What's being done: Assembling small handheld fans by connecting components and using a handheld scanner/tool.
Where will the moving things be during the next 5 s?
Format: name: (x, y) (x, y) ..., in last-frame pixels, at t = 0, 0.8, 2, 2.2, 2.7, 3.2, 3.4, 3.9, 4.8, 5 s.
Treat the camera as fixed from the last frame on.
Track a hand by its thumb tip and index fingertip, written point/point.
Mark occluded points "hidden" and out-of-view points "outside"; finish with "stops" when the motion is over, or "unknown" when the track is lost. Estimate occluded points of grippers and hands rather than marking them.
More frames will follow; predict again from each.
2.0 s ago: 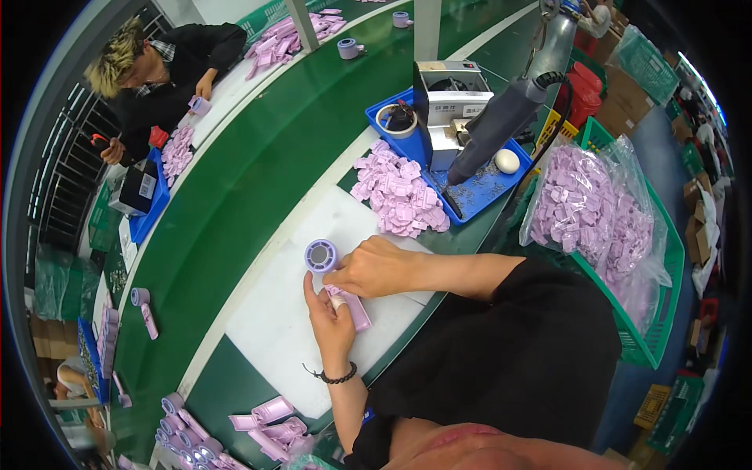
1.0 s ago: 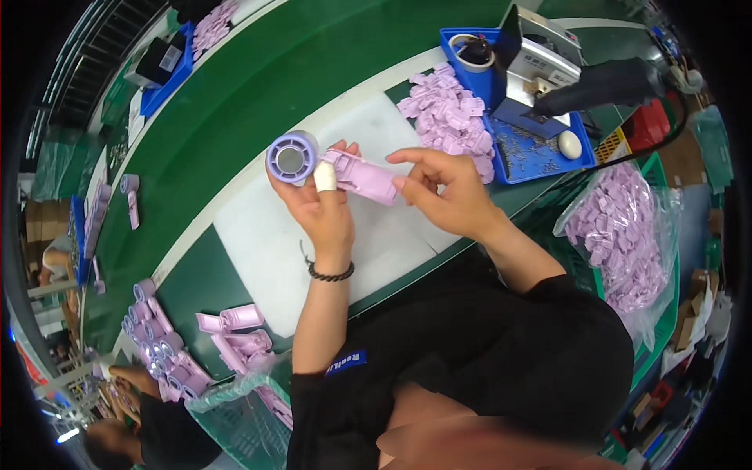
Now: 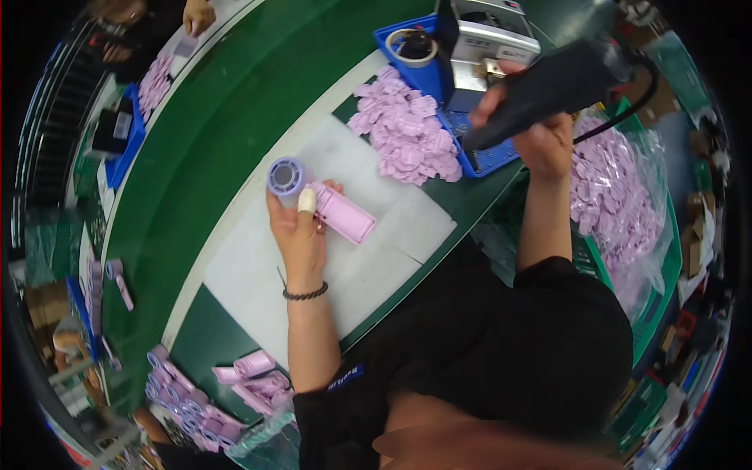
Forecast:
pink and purple handheld fan: (320, 200) (327, 196) (330, 198) (332, 200) (327, 203) (328, 201) (326, 197) (352, 194) (360, 208) (358, 192)
black electric screwdriver: (546, 92) (535, 30) (540, 26) (602, 79) (602, 70) (521, 24) (531, 29) (465, 103) (339, 171) (415, 126)
left hand: (315, 194)/(292, 169) (321, 194)/(297, 167) (321, 196)/(289, 168) (322, 197)/(291, 168) (321, 198)/(292, 166) (323, 194)/(297, 165) (321, 196)/(296, 168) (334, 199)/(300, 167) stops
right hand: (544, 128)/(521, 55) (523, 12)/outside (536, 21)/(512, 3) (590, 69)/(559, 25) (576, 74)/(567, 34) outside (524, 23)/(501, 11) (495, 140)/(391, 67) (350, 223)/(294, 170) (457, 159)/(357, 107)

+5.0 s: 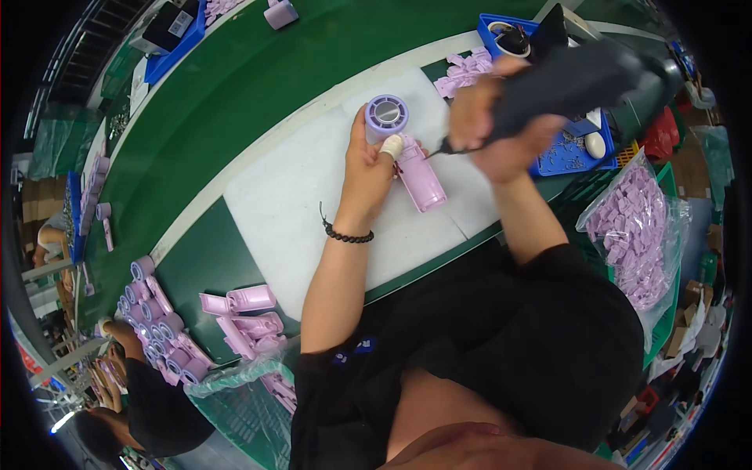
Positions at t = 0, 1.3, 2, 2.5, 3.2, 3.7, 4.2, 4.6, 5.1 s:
pink and purple handheld fan: (407, 155) (247, 66) stops
black electric screwdriver: (552, 92) (636, 115) stops
round purple fan head: hidden hidden outside (368, 172) (393, 167) (399, 156) (405, 149) (400, 177) (397, 192)
pink fan handle shell: (235, 337) (235, 337) (235, 337) (253, 325) (299, 293) (370, 228) (379, 219) (386, 237) (395, 222)
left hand: (393, 148)/(369, 106) (347, 134)/(345, 109) (366, 126)/(375, 110) (229, 310)/(204, 295) (315, 314)/(282, 282) (364, 272)/(362, 249) (382, 249)/(367, 231) (372, 232)/(365, 197) (375, 233)/(363, 197)
right hand: (565, 136)/(487, 59) outside outside (366, 184)/(352, 142) (387, 199)/(381, 138) (393, 196)/(394, 119) (394, 199)/(390, 122) (396, 212)/(388, 148) (397, 210)/(398, 166)

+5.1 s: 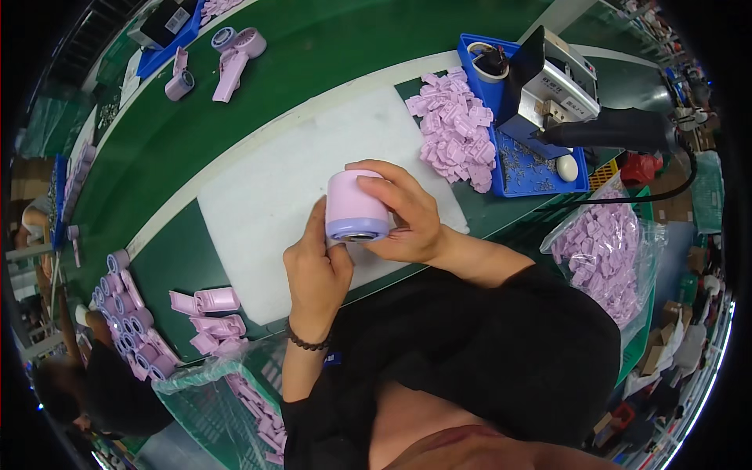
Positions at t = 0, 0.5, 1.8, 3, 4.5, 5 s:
black electric screwdriver: (613, 129) (613, 129) (613, 129) (644, 146) (663, 157) (601, 104)
round purple fan head: (357, 206) (377, 163) (365, 162) (354, 124) hidden (358, 133)
pink fan handle shell: (355, 234) (364, 221) (362, 226) (377, 190) hidden (372, 201)
small pink cover plate: hidden hidden (358, 198) (367, 158) hidden (365, 172)
left hand: (336, 243)/(327, 208) (351, 227)/(355, 187) (351, 229)/(342, 174) (363, 150)/(363, 127) unknown
right hand: (357, 222)/(356, 181) (372, 197)/(382, 137) (379, 201)/(364, 186) (625, 141)/(638, 114) (633, 119)/(616, 89) (599, 71)/(575, 56)

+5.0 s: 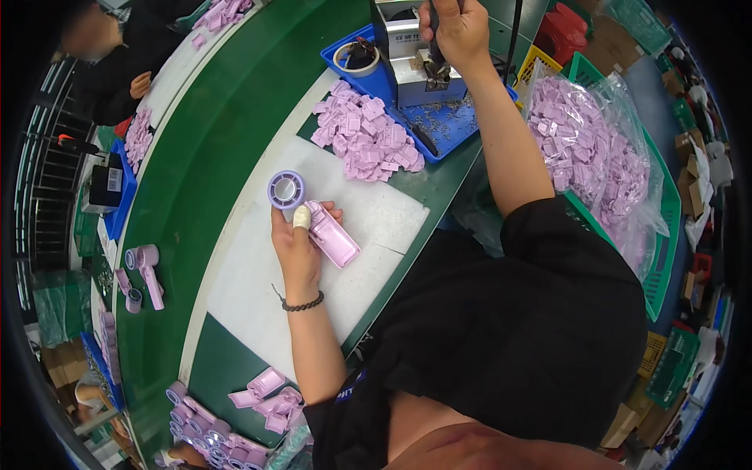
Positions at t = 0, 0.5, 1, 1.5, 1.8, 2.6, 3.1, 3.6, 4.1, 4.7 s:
black electric screwdriver: (442, 18) (450, 34) (358, 127) (343, 146) (321, 135) (576, 16) (579, 25) (559, 3) (549, 30) (458, 30)
round purple fan head: (287, 190) (292, 191) (326, 174) (326, 175) (326, 172) (193, 190) (178, 186) (180, 177) stops
pink fan handle shell: (333, 236) (337, 236) (369, 224) (373, 224) (371, 226) (213, 221) (194, 210) stops
small pink cover plate: (316, 215) (319, 215) (338, 206) (339, 208) hidden hidden hidden hidden hidden hidden
left hand: (305, 207)/(296, 186) (308, 209)/(299, 187) (324, 207)/(299, 186) (324, 209)/(298, 189) (327, 215)/(304, 185) (204, 180)/(194, 173) (209, 168)/(202, 164) (335, 193)/(331, 181) (335, 188)/(334, 172) (336, 186)/(339, 171)
right hand: outside outside/(426, 5) (440, 144)/(320, 121) (386, 182)/(300, 160) (369, 164)/(297, 156) (618, 75)/(566, 54) (622, 84)/(579, 44) (615, 70)/(553, 17) (552, 60)/(513, 29) (486, 100)/(488, 87)

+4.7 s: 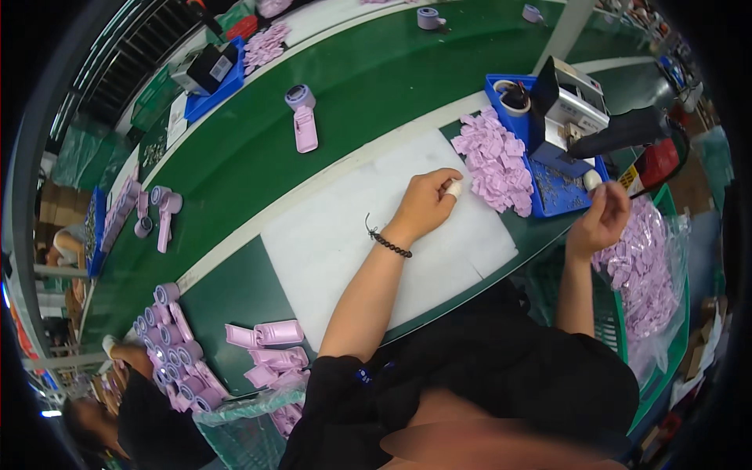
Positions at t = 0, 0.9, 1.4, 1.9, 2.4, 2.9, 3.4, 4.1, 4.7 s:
round purple fan head: (429, 19) (429, 19) (415, 27) (340, 44) (443, 232) (423, 245) (424, 246) (449, 212) (402, 238)
pink fan handle shell: (241, 336) (241, 336) (241, 336) (241, 336) (241, 336) (241, 336) (224, 323) (423, 251) (404, 251)
left hand: (451, 192)/(459, 182) (440, 172)/(449, 164) (436, 165)/(443, 162) (435, 161)/(442, 159) (412, 182)/(426, 171) (211, 337)/(204, 320) (217, 326)/(206, 320) (411, 286)/(411, 271) (401, 270)/(392, 253)
right hand: (600, 189)/(606, 180) (354, 52)/(338, 40) (418, 32)/(413, 23) (360, 43)/(354, 39) (444, 226)/(440, 191) (431, 256)/(414, 209) (434, 257)/(417, 209) (439, 214)/(450, 159) (409, 242)/(400, 186)

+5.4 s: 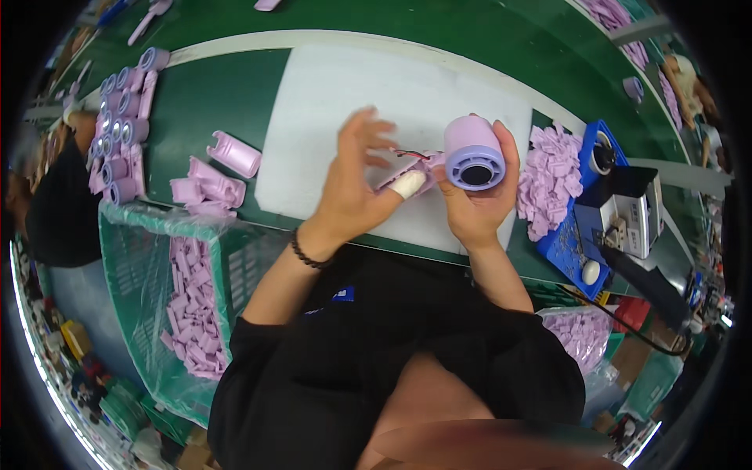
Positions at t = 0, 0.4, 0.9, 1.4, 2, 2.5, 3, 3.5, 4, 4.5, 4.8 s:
black electric screwdriver: (649, 286) (649, 286) (649, 286) (649, 286) (649, 286) (649, 286) (649, 286) (649, 286) (657, 305) (662, 266) (664, 263)
round purple fan head: (474, 153) (484, 172) (472, 168) (490, 164) (490, 145) (488, 145) (482, 134) (481, 140) (490, 134) (489, 130) (486, 129)
pink fan handle shell: (411, 176) (433, 173) (433, 180) (433, 186) (446, 191) (448, 187) (442, 188) (446, 207) (467, 194) stops
small pink cover plate: hidden hidden hidden hidden hidden (507, 187) (458, 161) (463, 179) (475, 170) stops
left hand: (412, 171)/(401, 135) (413, 192)/(434, 170) (407, 180)/(396, 181) (425, 171)/(439, 145) (434, 177)/(455, 155) (435, 187)/(460, 148) (433, 183)/(452, 136) (471, 170)/(481, 130) (477, 161)/(491, 109) stops
right hand: (437, 172)/(496, 124) (455, 182)/(502, 151) (444, 187)/(490, 148) (459, 180)/(514, 139) (543, 218)/(547, 186) (509, 204)/(518, 181) (473, 177)/(461, 150) (591, 266)/(617, 259) (641, 303)/(657, 265) (669, 263)/(670, 242) (672, 242)/(667, 234)

